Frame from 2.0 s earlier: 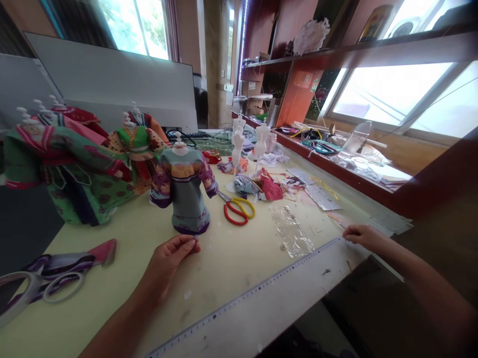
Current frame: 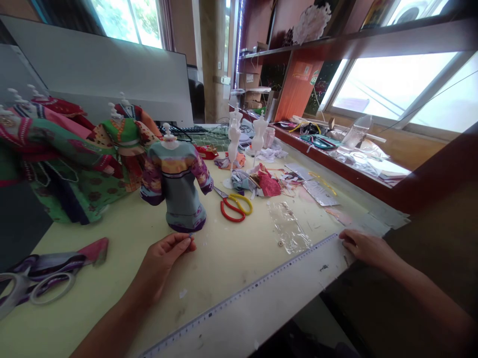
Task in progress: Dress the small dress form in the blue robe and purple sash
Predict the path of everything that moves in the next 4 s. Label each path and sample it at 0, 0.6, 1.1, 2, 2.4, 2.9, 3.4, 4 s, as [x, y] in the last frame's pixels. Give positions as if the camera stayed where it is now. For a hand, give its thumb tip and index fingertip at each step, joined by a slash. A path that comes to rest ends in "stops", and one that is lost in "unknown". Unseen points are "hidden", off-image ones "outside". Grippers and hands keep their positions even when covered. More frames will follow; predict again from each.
small blue-purple fabric strip: [192, 237] [193, 237] [197, 247] [189, 242] [190, 240] [191, 242] [191, 242] [189, 238]
left hand: [192, 238]/[189, 239] [192, 237]/[191, 239] [198, 249]/[199, 250] [191, 245]/[192, 246] [188, 245]/[193, 238] [189, 244]/[194, 244] [189, 245]/[189, 248] [186, 244]/[186, 234]
right hand: [346, 241]/[342, 240] [350, 240]/[346, 231] [245, 233]/[242, 234] [190, 238]/[193, 244] [194, 238]/[197, 243] stops

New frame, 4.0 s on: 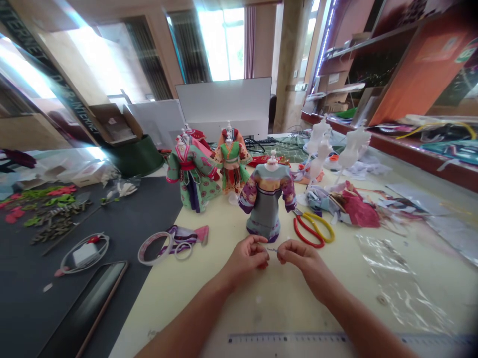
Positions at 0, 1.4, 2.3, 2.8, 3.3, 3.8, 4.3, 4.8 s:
small blue-purple fabric strip: [273, 250] [275, 251] [277, 249] [278, 253] stops
left hand: [271, 254]/[267, 243] [273, 251]/[269, 250] [267, 246]/[266, 241] [276, 258]/[278, 259] [271, 252]/[270, 255] [271, 251]/[277, 252] [275, 260]/[275, 260] [277, 259]/[279, 255]
right hand: [280, 250]/[280, 256] [285, 245]/[282, 250] [283, 246]/[282, 252] [286, 248]/[284, 253] [287, 248]/[286, 253] [290, 247]/[288, 251] [288, 249]/[286, 252] [287, 250]/[286, 254]

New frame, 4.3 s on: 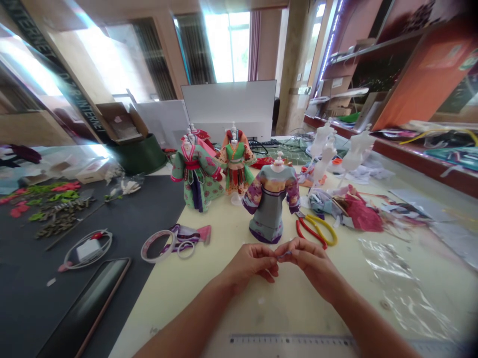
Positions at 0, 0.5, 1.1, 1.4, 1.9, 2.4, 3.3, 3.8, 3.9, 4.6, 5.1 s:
small blue-purple fabric strip: [284, 255] [285, 255] [286, 257] [285, 255] [284, 255] [282, 248] [285, 178] [277, 173] stops
left hand: [279, 261]/[279, 261] [281, 260]/[283, 256] [276, 250]/[282, 260] [275, 249]/[284, 257] [281, 262]/[283, 264] [274, 245]/[275, 248] [272, 175]/[272, 178] [267, 166]/[268, 168] stops
right hand: [292, 250]/[290, 254] [291, 251]/[290, 255] [289, 253]/[289, 259] [291, 252]/[290, 256] [292, 251]/[292, 257] [290, 248]/[289, 252] [301, 180]/[303, 188] [286, 177]/[289, 186] stops

